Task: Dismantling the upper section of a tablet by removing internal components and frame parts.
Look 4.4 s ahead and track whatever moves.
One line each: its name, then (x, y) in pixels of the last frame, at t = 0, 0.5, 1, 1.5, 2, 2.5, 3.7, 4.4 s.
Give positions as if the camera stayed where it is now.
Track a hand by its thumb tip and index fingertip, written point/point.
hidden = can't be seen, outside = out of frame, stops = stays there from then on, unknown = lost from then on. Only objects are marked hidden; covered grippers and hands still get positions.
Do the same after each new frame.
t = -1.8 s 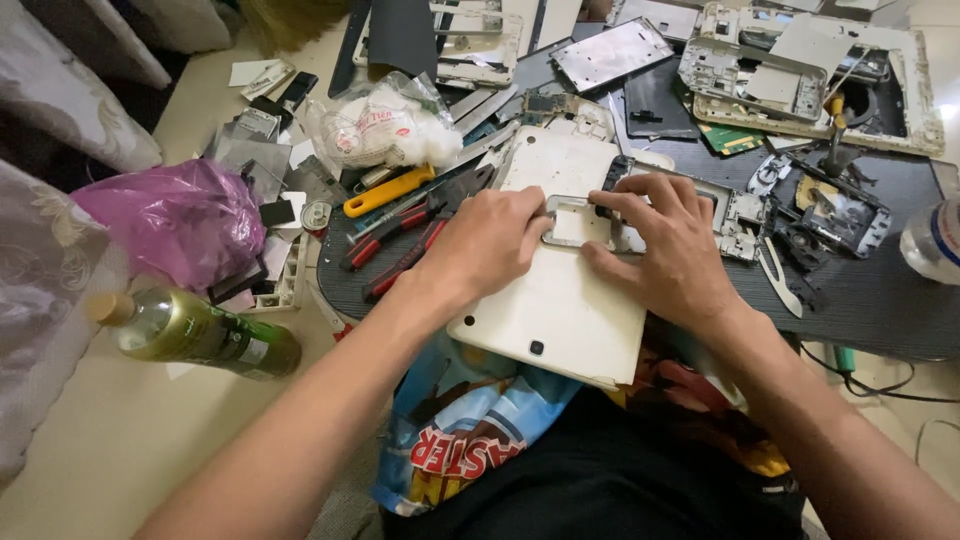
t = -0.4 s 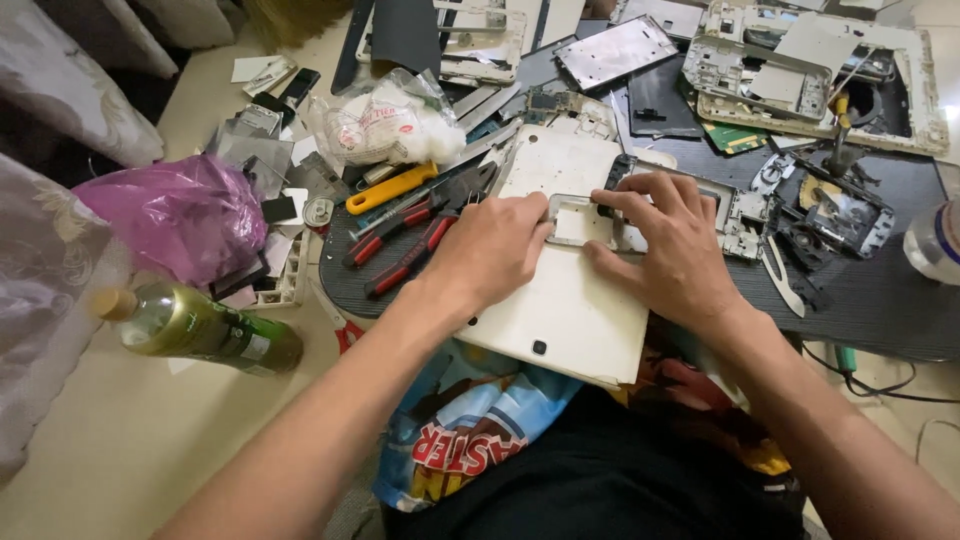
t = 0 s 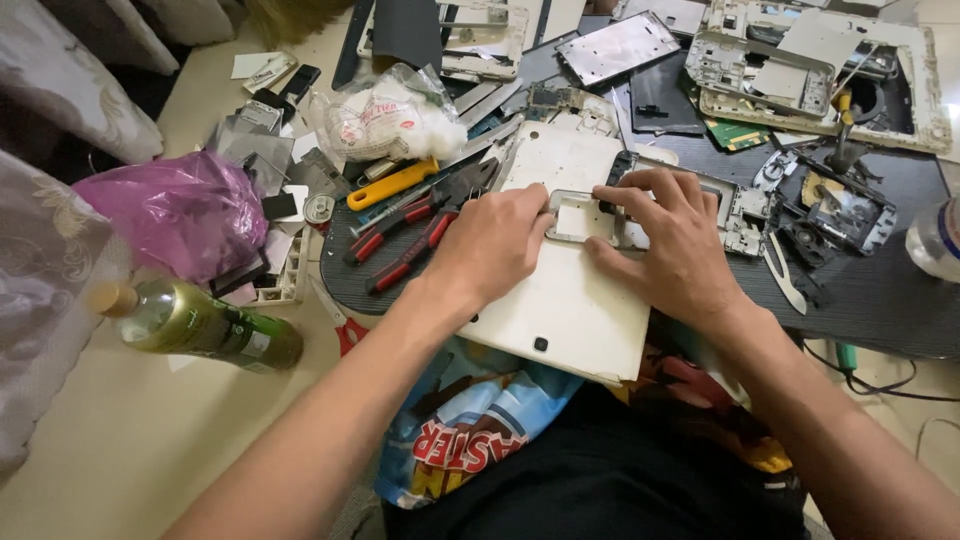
small razor blade: hidden hidden hidden (571, 206) (550, 188) (521, 176) (548, 204) hidden
left hand: (541, 211)/(542, 218) (540, 225)/(540, 229) (539, 224)/(540, 233) (570, 214)/(571, 222) (555, 198)/(556, 207) (523, 183)/(528, 195) (549, 213)/(546, 223) (549, 214)/(551, 233)
right hand: (591, 243)/(595, 188) (590, 244)/(595, 187) (592, 245)/(595, 190) (594, 229)/(595, 192) (651, 182)/(642, 201) (580, 235)/(607, 173) (581, 234)/(620, 186) (586, 230)/(622, 180)

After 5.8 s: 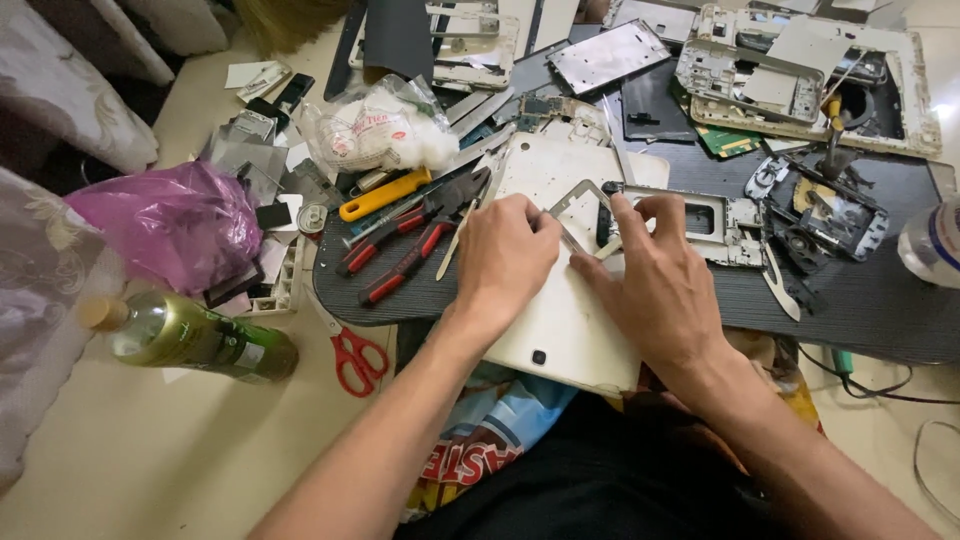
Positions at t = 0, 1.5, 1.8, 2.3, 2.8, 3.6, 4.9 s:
silver metal phone frame: (598, 231) (600, 231) (600, 231) (600, 232) (599, 237) (583, 266) (593, 232)
left hand: (545, 222)/(543, 237) (551, 218)/(548, 229) (553, 220)/(546, 230) (550, 220)/(545, 233) (533, 216)/(516, 205) (535, 219)/(527, 221) (545, 224)/(537, 228)
right hand: (579, 251)/(615, 197) (578, 248)/(617, 201) (579, 249)/(616, 200) (582, 246)/(620, 201) (595, 249)/(640, 191) (602, 231)/(639, 208) (611, 242)/(636, 213)

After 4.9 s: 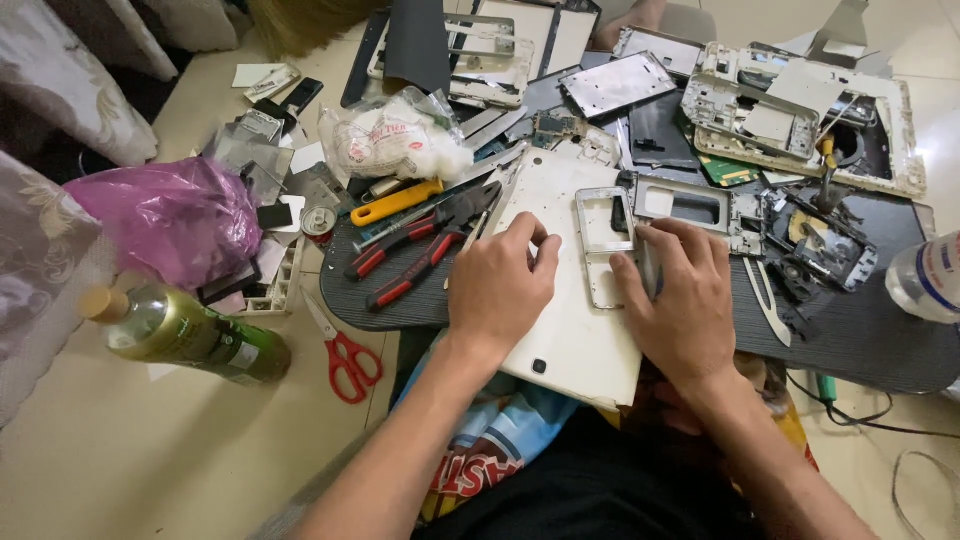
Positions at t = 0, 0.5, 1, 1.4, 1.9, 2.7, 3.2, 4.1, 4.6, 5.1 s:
black and yellow sandpaper sheet: (417, 45) (424, 12) outside (692, 123) (674, 160) (680, 162) (631, 171) (731, 160) (616, 145) (628, 146)
red-handled scissors: (343, 351) (343, 351) (343, 351) (343, 351) (343, 351) (343, 351) (343, 351) (343, 351) (335, 342) (325, 342)
left hand: (552, 238)/(542, 241) (449, 62)/(412, 37) (495, 28)/outside (672, 281)/(671, 249) (415, 204)/(419, 193) (459, 225)/(450, 217) (651, 265)/(608, 262) (376, 243)/(385, 234) (362, 360)/(337, 369) (294, 350)/(312, 345)
right hand: (613, 259)/(637, 233) (621, 261)/(644, 231) (633, 251)/(651, 228) (693, 183)/(672, 170) (703, 216)/(684, 184) (650, 215)/(673, 215) (623, 225)/(621, 236) (669, 260)/(679, 231) (582, 232)/(632, 204) (606, 216)/(630, 197)

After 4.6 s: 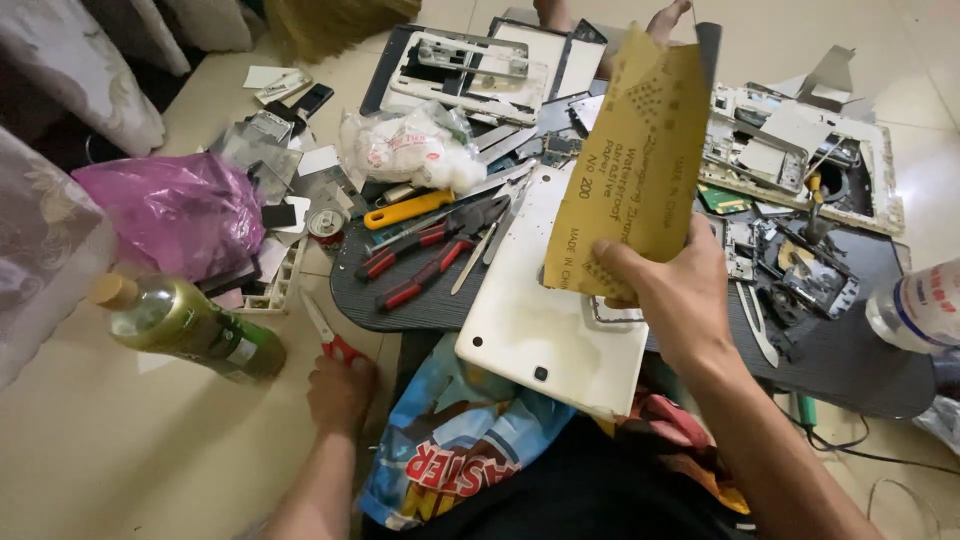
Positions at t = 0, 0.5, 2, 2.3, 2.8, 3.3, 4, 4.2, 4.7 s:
black and yellow sandpaper sheet: (633, 168) (644, 170) (801, 122) (752, 132) (749, 130) (750, 128) (673, 156) (665, 157) (663, 163)
red-handled scissors: (333, 343) (324, 342) (626, 314) (634, 309) (624, 303) (601, 314) (556, 310) (552, 312) (547, 317)
left hand: (359, 363)/(334, 371) (293, 348)/(311, 345) (655, 351)/(593, 382) (663, 348)/(604, 377) (654, 344)/(604, 369) (624, 343)/(589, 353) (557, 336)/(540, 362) (552, 340)/(537, 364) (543, 354)/(538, 363)
right hand: (595, 248)/(642, 225) (617, 235)/(639, 219) (724, 198)/(755, 188) (696, 212)/(721, 198) (692, 213)/(717, 197) (705, 213)/(721, 198) (683, 245)/(689, 231) (684, 240)/(692, 235) (683, 239)/(681, 231)

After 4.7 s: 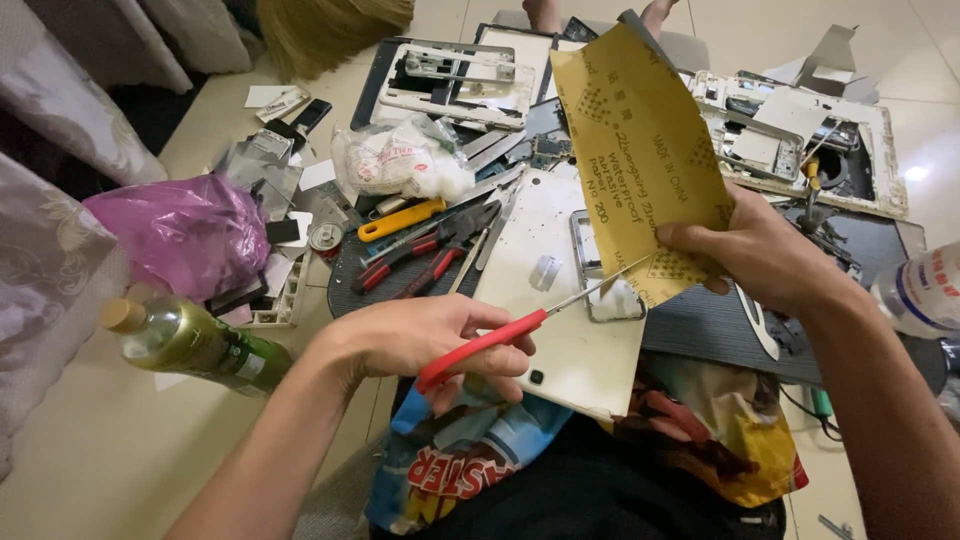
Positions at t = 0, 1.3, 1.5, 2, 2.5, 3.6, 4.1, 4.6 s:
black and yellow sandpaper sheet: (642, 159) (691, 156) (682, 160) (652, 148) (594, 78) (521, 123) stops
red-handled scissors: (528, 322) (470, 118) (484, 107) (455, 122) stops
small yellow sandpaper piece: hidden hidden (601, 191) (581, 203) (493, 236) (570, 263) (562, 261) (555, 258)
left hand: (525, 360)/(527, 367) (463, 125)/(438, 109) (460, 116)/(450, 112) (579, 221)/(581, 215) (492, 237)/(507, 244) (566, 277)/(560, 258) (542, 262)/(544, 252) (556, 262)/(555, 254)
right hand: (671, 234)/(670, 225) (660, 197)/(680, 194) (652, 203)/(673, 197) (626, 204)/(651, 188) (581, 136)/(600, 133) (586, 300)/(630, 244) (594, 307)/(631, 257) (593, 304)/(622, 265)

